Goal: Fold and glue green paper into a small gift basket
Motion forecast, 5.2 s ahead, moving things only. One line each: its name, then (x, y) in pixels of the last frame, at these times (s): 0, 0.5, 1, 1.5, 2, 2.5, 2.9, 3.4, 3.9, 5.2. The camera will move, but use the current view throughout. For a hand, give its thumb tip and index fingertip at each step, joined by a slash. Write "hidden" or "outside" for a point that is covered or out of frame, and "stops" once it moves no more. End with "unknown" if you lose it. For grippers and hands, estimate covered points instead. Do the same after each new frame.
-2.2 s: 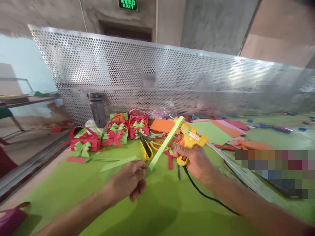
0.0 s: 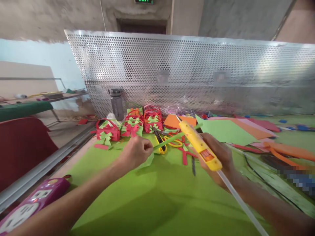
yellow hot glue gun: (199, 145) (202, 145) (189, 148) (205, 139) (210, 134) (219, 131) (223, 128) (218, 131) (210, 138) (189, 173)
long green paper strip: (176, 136) (175, 141) (172, 151) (191, 138) (195, 134) (201, 129) (204, 127) (199, 131) (192, 141) (127, 123)
folded green paper basket: (146, 161) (146, 161) (146, 161) (146, 161) (146, 161) (163, 151) (162, 164) (159, 179) (156, 182) (151, 177)
left hand: (152, 149)/(151, 156) (159, 155)/(159, 160) (159, 146)/(159, 150) (153, 160)/(152, 138) (148, 158)/(153, 141) (159, 152)/(159, 135) (163, 153)/(164, 141) (167, 156)/(166, 154) (174, 163)/(172, 176) (153, 139)/(150, 143)
right hand: (194, 152)/(195, 148) (186, 151)/(190, 151) (182, 157)/(184, 155) (188, 143)/(193, 142) (193, 139)/(199, 138) (198, 133)/(203, 133) (201, 131)/(207, 131) (198, 134)/(201, 134) (190, 142)/(193, 144) (177, 180)/(181, 172)

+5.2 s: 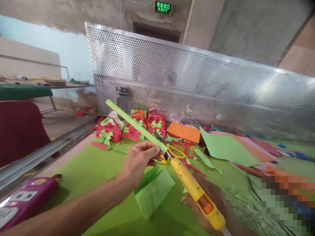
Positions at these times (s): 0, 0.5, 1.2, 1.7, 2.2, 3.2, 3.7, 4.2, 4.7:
yellow hot glue gun: (196, 192) (195, 190) (194, 187) (194, 187) (193, 187) (193, 186) (193, 187) (192, 186) (204, 149)
long green paper strip: (137, 126) (137, 128) (137, 129) (139, 130) (140, 131) (140, 131) (140, 131) (140, 130) (144, 130)
left hand: (163, 148)/(158, 152) (163, 150)/(160, 156) (163, 151)/(161, 156) (164, 152)/(161, 156) (165, 152)/(161, 156) (164, 152)/(159, 156) (165, 152)/(160, 156) (164, 151)/(159, 155) (166, 154)/(162, 157)

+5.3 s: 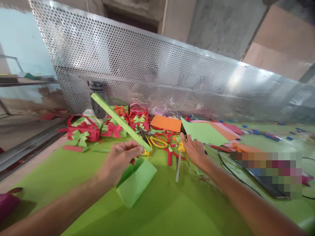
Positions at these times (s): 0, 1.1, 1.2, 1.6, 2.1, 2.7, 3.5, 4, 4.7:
yellow hot glue gun: (182, 145) (197, 154) stops
long green paper strip: (121, 123) (185, 132) (183, 134) (181, 136) (212, 132) (232, 142) (228, 145) (230, 152) (229, 153)
folded green paper basket: (136, 182) (136, 182) (136, 182) (141, 183) (153, 151) (155, 153) (150, 151) stops
left hand: (145, 149)/(142, 154) (144, 157)/(139, 165) (145, 162)/(139, 165) (150, 168)/(150, 161) (152, 160)/(148, 159) (151, 163)/(146, 164) (145, 158)/(145, 170) (148, 156)/(146, 168) (149, 158)/(149, 169)
right hand: (191, 148)/(181, 135) (167, 150)/(168, 153) (166, 151)/(167, 154) (165, 153)/(166, 155) (182, 143)/(179, 144) (181, 152)/(179, 154) (183, 154)/(182, 158) (181, 157)/(181, 160) (181, 158)/(180, 162)

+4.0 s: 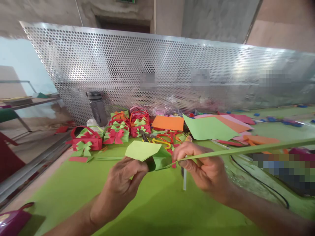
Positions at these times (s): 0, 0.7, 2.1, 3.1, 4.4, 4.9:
long green paper strip: (234, 151) (233, 153) (222, 133) (220, 127) (231, 143) (197, 126)
folded green paper basket: (149, 155) (150, 157) (159, 160) stops
left hand: (145, 163)/(144, 176) (147, 165)/(147, 176) (158, 171)/(160, 171) (159, 172)/(159, 161) (161, 172)/(162, 170) (162, 170)/(163, 169)
right hand: (179, 161)/(180, 165) (179, 163)/(178, 167) (171, 161)/(170, 164) (171, 162)/(172, 166) (170, 166)/(169, 169) (168, 162)/(170, 167)

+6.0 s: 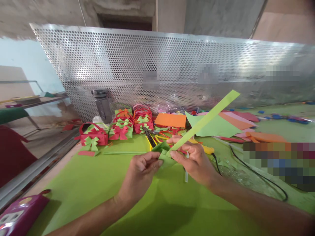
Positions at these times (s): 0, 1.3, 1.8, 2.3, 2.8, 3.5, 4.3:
long green paper strip: (203, 123) (208, 129) (210, 132) (208, 124) (204, 120) (182, 112) (206, 114)
folded green paper basket: (163, 153) (162, 154) (161, 155) (162, 153) (162, 152) (162, 161) (162, 162)
left hand: (166, 162)/(164, 165) (166, 161)/(156, 169) (168, 162)/(155, 170) (169, 161)/(155, 170) (171, 159)/(168, 167) (169, 160)/(169, 160) (168, 156)/(163, 169)

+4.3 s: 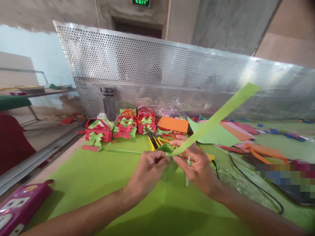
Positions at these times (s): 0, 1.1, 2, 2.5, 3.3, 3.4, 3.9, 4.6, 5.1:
long green paper strip: (213, 121) (173, 190) (164, 198) (151, 202) (168, 199) (169, 199) (165, 198) (170, 199) (175, 197)
folded green paper basket: (168, 163) (165, 149) (165, 152) (166, 149) (168, 151) (168, 150) (169, 149) (168, 154) (167, 154)
left hand: (173, 157)/(168, 169) (169, 149)/(169, 154) (171, 152)/(168, 156) (171, 157)/(168, 168) (173, 160)/(169, 172) (172, 159)/(170, 170) (174, 159)/(171, 171) (173, 161)/(170, 172) (173, 161)/(174, 167)
right hand: (175, 157)/(173, 158) (178, 161)/(167, 153) (172, 170)/(158, 161) (173, 158)/(174, 153) (175, 158)/(174, 160) (176, 158)/(173, 159) (177, 158)/(174, 147) (175, 160)/(176, 142) (177, 159)/(176, 139)

